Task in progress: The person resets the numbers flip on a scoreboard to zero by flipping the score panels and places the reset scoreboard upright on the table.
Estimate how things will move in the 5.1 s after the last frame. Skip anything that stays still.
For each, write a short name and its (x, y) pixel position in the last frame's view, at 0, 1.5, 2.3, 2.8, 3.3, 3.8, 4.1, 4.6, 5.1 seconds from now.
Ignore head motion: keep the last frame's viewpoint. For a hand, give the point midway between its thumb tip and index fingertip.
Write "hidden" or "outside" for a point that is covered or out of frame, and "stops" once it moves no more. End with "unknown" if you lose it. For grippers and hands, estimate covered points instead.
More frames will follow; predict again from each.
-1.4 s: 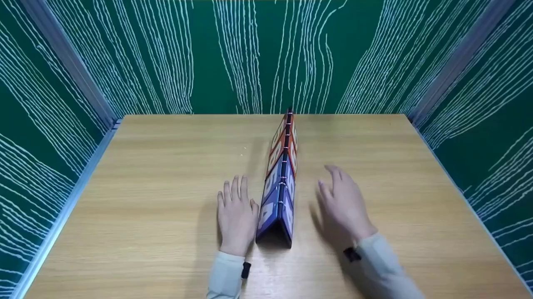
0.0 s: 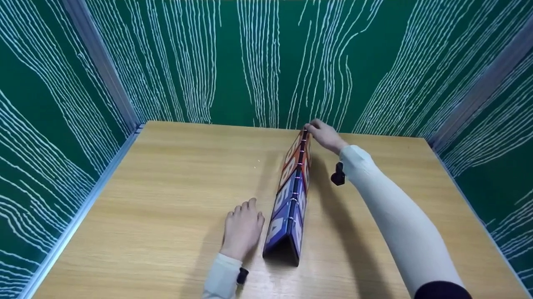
blue score card with 4 and 6: (276, 229) (276, 229) (273, 224) (272, 219) stops
left hand: (267, 204) (281, 236) (275, 227) (278, 223) (273, 207) (270, 204) (268, 203) (268, 201) (274, 197)

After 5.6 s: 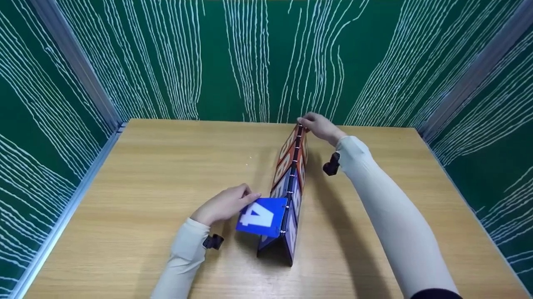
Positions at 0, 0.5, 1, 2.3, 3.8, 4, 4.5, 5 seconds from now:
blue score card with 4 and 6: (261, 217) (252, 211) (254, 204) (325, 229) hidden hidden hidden hidden
left hand: (267, 196) (253, 182) (255, 172) (324, 232) (318, 232) (320, 232) (322, 225) (325, 224)

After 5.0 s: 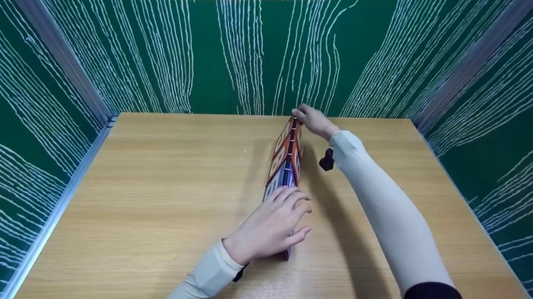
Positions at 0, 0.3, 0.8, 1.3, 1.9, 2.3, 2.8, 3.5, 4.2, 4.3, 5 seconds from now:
blue score card with 6 and 8: (270, 230) (270, 230) (270, 230) (270, 230) (270, 230) (270, 230) (278, 223) stops
left hand: (321, 218) (319, 210) (303, 188) (282, 190) (264, 214) (267, 229) (270, 229) stops

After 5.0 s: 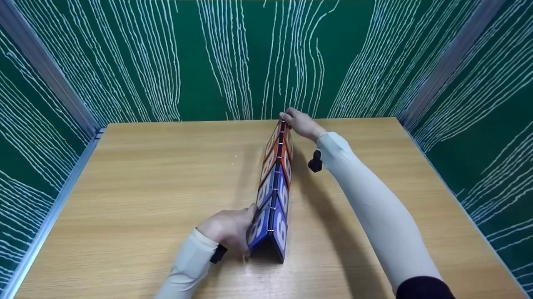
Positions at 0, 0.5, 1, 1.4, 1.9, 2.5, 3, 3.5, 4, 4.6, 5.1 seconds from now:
blue score card with 6 and 8: (259, 225) (258, 224) (254, 221) (251, 221) (249, 221) (239, 213) (237, 204) (246, 196) (268, 194) (308, 217) (294, 221)
left hand: (264, 232) (264, 226) (258, 225) (254, 219) (245, 215) (238, 189) (235, 171) (248, 170) (283, 193) (303, 228) (301, 224)

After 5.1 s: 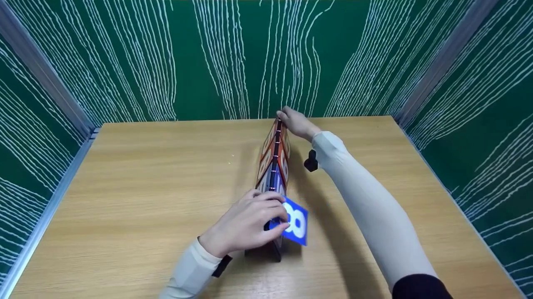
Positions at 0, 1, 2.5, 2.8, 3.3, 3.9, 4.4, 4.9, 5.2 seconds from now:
blue score card with 6 and 8: (291, 220) (277, 227) stops
blue score card with 8 and 0: (255, 237) (255, 237) (255, 237) (260, 225) (257, 221) (253, 218) (243, 214) (235, 200) (237, 190)
left hand: (298, 222) (296, 199) (260, 232) (264, 230) (258, 226) (258, 225) (248, 215) (229, 182) (232, 172)

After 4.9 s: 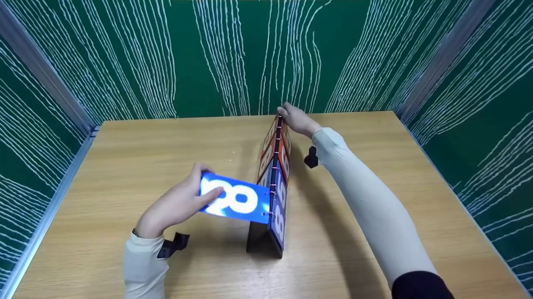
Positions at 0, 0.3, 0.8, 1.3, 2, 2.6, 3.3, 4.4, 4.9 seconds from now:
blue score card with 8 and 0: (235, 198) (238, 189) (273, 190) (313, 209) (297, 226) (277, 228) stops
left hand: (230, 179) (232, 169) (286, 186) (303, 212) (307, 225) (307, 221) (300, 202) (265, 197) (267, 192)

